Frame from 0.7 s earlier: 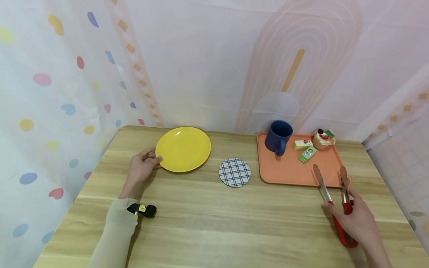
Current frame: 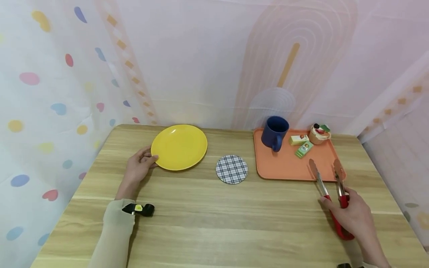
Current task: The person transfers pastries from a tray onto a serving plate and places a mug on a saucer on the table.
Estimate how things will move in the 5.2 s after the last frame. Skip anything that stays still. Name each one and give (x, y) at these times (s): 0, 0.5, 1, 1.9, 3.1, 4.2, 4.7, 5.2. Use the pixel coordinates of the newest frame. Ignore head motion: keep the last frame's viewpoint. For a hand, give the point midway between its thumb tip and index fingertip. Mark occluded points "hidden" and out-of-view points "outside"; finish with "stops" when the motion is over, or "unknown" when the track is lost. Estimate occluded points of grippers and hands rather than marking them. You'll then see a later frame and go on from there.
metal tongs with red handles: (334, 197) (334, 193) (336, 185) (330, 175) (325, 172) (325, 171) stops
green cake slice: (304, 150) (304, 150) (304, 150) (304, 150) (305, 148) (306, 146) (304, 142) (302, 139)
right hand: (322, 191) (321, 188) (323, 183) (317, 175) (311, 171) (313, 171) (311, 169) (310, 167)

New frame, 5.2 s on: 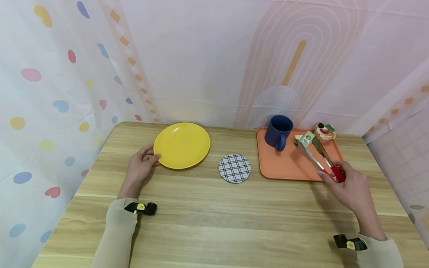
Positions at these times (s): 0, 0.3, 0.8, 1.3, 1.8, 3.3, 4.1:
metal tongs with red handles: (328, 169) (326, 167) (321, 164) (314, 164) (307, 161) (274, 160) (254, 160)
green cake slice: (307, 139) (305, 137) (300, 135) (293, 134) (285, 132) (251, 134) (231, 136)
right hand: (315, 167) (313, 166) (308, 166) (301, 165) (293, 162) (261, 163) (242, 163)

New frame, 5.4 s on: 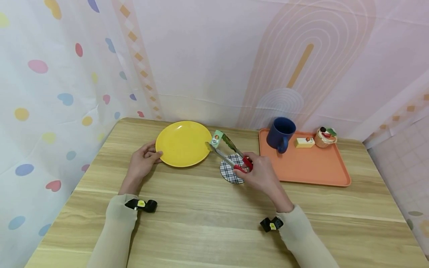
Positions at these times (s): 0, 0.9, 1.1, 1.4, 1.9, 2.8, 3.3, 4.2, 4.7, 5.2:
metal tongs with red handles: (239, 162) (227, 160) (224, 160) (221, 160) (213, 158) (201, 154) (196, 149) (192, 147) stops
green cake slice: (217, 138) (204, 139) (201, 139) (198, 140) (191, 139) (179, 138) (177, 134) (174, 135) stops
right hand: (228, 163) (216, 162) (213, 162) (209, 161) (202, 159) (190, 158) (187, 155) (183, 154) stops

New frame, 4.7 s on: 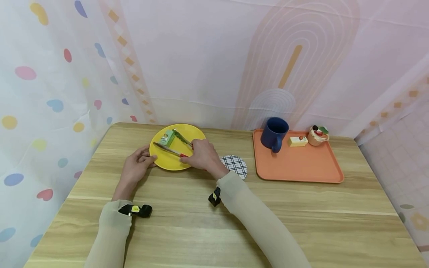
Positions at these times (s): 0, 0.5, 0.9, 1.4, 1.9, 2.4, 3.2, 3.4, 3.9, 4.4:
metal tongs with red handles: (186, 150) (187, 150) (191, 149) (195, 151) (199, 152) (203, 155) (216, 153) (220, 152) (231, 151) (244, 150)
right hand: (177, 157) (177, 154) (181, 153) (185, 152) (190, 154) (192, 156) (205, 155) (210, 154) (220, 153) (231, 152)

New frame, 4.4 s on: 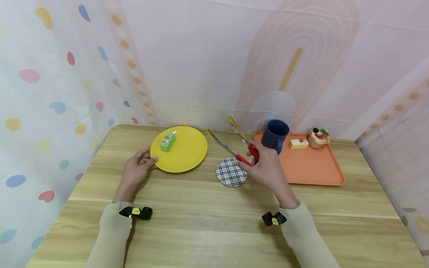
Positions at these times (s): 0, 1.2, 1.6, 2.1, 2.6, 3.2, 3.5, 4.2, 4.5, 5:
metal tongs with red handles: (244, 152) (270, 150) (281, 150) (291, 148) (303, 146) (313, 147) (317, 149) (316, 153) (315, 155) (314, 157)
right hand: (231, 154) (256, 151) (267, 150) (277, 150) (290, 145) (300, 146) (303, 148) (303, 153) (302, 155) (301, 158)

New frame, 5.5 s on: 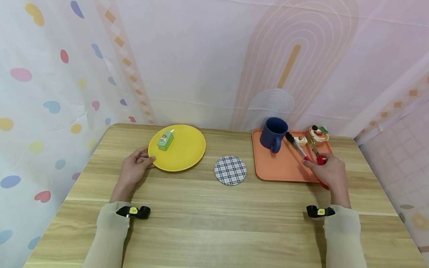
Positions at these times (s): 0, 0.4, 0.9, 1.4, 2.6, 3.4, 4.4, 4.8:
yellow cake slice: (299, 141) (299, 141) (299, 141) (298, 141) (300, 137) (301, 133) (303, 127) (301, 126)

